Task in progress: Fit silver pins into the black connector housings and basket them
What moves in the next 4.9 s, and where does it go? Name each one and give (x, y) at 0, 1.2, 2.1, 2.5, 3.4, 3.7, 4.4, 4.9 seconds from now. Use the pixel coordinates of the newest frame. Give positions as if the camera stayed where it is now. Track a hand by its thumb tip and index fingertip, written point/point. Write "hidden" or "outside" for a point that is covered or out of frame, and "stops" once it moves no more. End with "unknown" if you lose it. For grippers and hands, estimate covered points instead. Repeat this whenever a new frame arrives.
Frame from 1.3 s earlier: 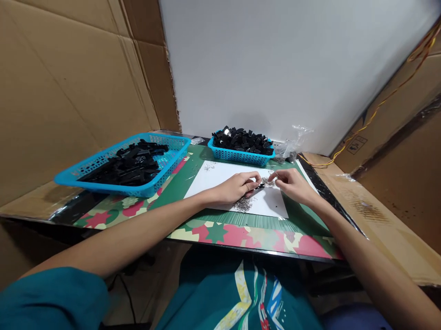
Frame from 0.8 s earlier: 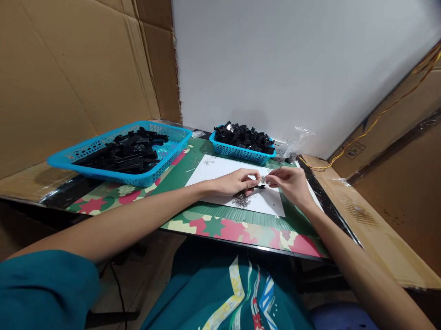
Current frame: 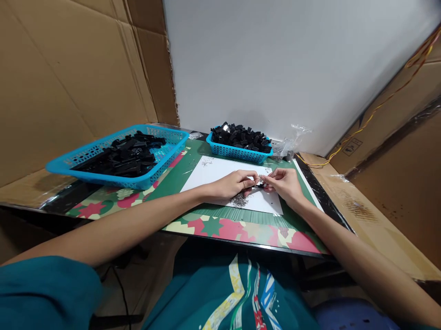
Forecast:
black connector housing: (259, 185) (249, 168) (258, 164) stops
left hand: (259, 181)/(257, 188) (255, 164)/(257, 168) (262, 177)/(261, 181) (263, 174)/(259, 181) (261, 173)/(260, 178) (261, 173)/(262, 177) (262, 175)/(261, 177) (262, 171)/(260, 178)
right hand: (259, 175)/(268, 181) (272, 180)/(275, 182) (264, 175)/(267, 178) (262, 178)/(262, 177) (262, 177)/(261, 179) (264, 175)/(263, 176) stops

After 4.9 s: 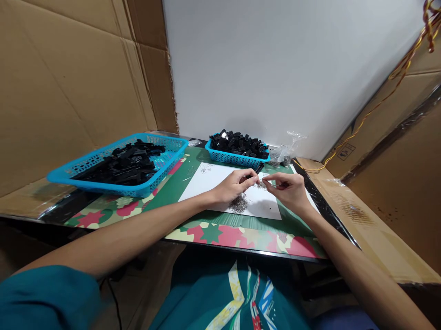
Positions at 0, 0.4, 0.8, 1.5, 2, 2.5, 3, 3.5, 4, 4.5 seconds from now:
black connector housing: (258, 169) (260, 169) (254, 162) (248, 161) (249, 161) (249, 163) (260, 174) (259, 172) (258, 169) (261, 170)
left hand: (261, 178)/(259, 185) (261, 181)/(258, 185) (255, 173)/(255, 175) (252, 172)/(251, 173) (252, 173)/(252, 174) (252, 174)/(252, 174) (262, 186)/(259, 188) (260, 181)/(257, 186) (260, 181)/(258, 184) (259, 182)/(261, 163)
right hand: (265, 182)/(263, 183) (264, 185)/(261, 186) (268, 181)/(269, 185) (252, 200)/(254, 201) (250, 201)/(251, 203) (255, 206)/(254, 209) (257, 189)/(261, 190) (256, 184)/(260, 186) (260, 181)/(261, 184) (267, 183)/(265, 186)

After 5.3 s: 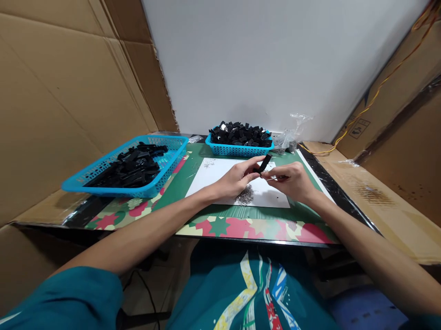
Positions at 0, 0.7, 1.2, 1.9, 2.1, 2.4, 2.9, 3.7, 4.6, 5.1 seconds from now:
black connector housing: (265, 163) (262, 172) (267, 181) (265, 182) (264, 182) (262, 182) hidden hidden hidden hidden
thin metal pick tool: hidden hidden hidden (265, 168) (266, 164) (261, 169) (280, 146) (274, 158) hidden hidden
left hand: (260, 175)/(268, 158) (263, 172)/(268, 168) (261, 183)/(262, 178) (261, 184)/(263, 183) (259, 184)/(263, 184) (256, 180)/(259, 180) (239, 115)/(236, 116) (158, 160)/(155, 156) (169, 136)/(160, 137) (242, 163)/(242, 160)
right hand: (268, 178)/(263, 180) (266, 172)/(266, 174) (273, 160)/(266, 166) (259, 167)/(263, 175) (258, 168)/(262, 177) (259, 166)/(261, 172) (278, 150)/(276, 156) (272, 158)/(269, 167) unknown

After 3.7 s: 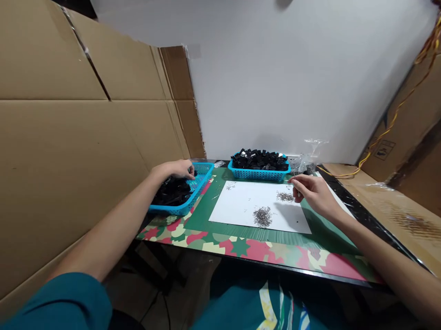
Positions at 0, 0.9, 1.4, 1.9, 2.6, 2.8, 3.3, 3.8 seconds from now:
black connector housing: hidden hidden (262, 180) (267, 181) (272, 182) (273, 183) (278, 186) (282, 187)
left hand: (194, 181)/(192, 178) (203, 162)/(196, 163) (263, 185)/(263, 182) (277, 187)/(273, 184) (272, 183)/(271, 189) (273, 185)/(272, 190) (277, 191)/(275, 196) (280, 191)/(279, 196)

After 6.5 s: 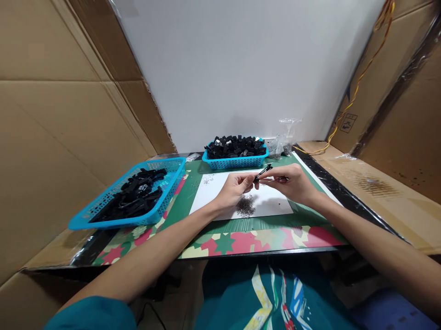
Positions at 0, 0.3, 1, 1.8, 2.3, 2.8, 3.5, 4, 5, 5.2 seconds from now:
black connector housing: (264, 171) (260, 178) (266, 189) (264, 190) (263, 190) (265, 188) (259, 189) (258, 189) (260, 184) (261, 185)
thin metal pick tool: hidden hidden hidden hidden (264, 176) (268, 162) (268, 190) (268, 191) (267, 181) (267, 183)
left hand: (256, 176)/(260, 187) (257, 175)/(261, 183) (259, 192)/(260, 189) (261, 195)/(262, 194) (259, 194)/(261, 197) (262, 194)/(259, 197) (260, 193)/(260, 192) (259, 192)/(259, 193) (259, 188)/(260, 184) (259, 188)/(260, 185)
right hand: (262, 181)/(259, 181) (264, 180)/(262, 182) (267, 180)/(262, 184) (255, 181)/(264, 183) (255, 183)/(261, 185) (264, 171)/(263, 171) (274, 195)/(260, 195) (273, 195)/(266, 201) (262, 183)/(261, 186) (262, 185)/(263, 187)

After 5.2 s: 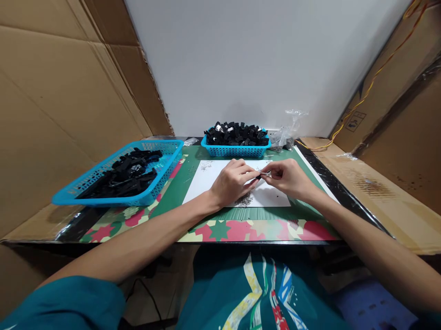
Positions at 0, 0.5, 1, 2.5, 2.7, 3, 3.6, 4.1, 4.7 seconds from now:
black connector housing: (260, 176) (261, 166) (264, 164) (269, 177) (265, 182) (260, 184) stops
left hand: (257, 179)/(259, 176) (251, 178)/(256, 178) (252, 178)/(258, 177) (261, 184)/(262, 180) (258, 187)/(260, 184) stops
right hand: (262, 176)/(261, 178) (268, 178)/(266, 181) (270, 179)/(267, 184) (269, 178)/(268, 181) (269, 170)/(264, 176) (263, 180)/(260, 184) (265, 184)/(264, 189) stops

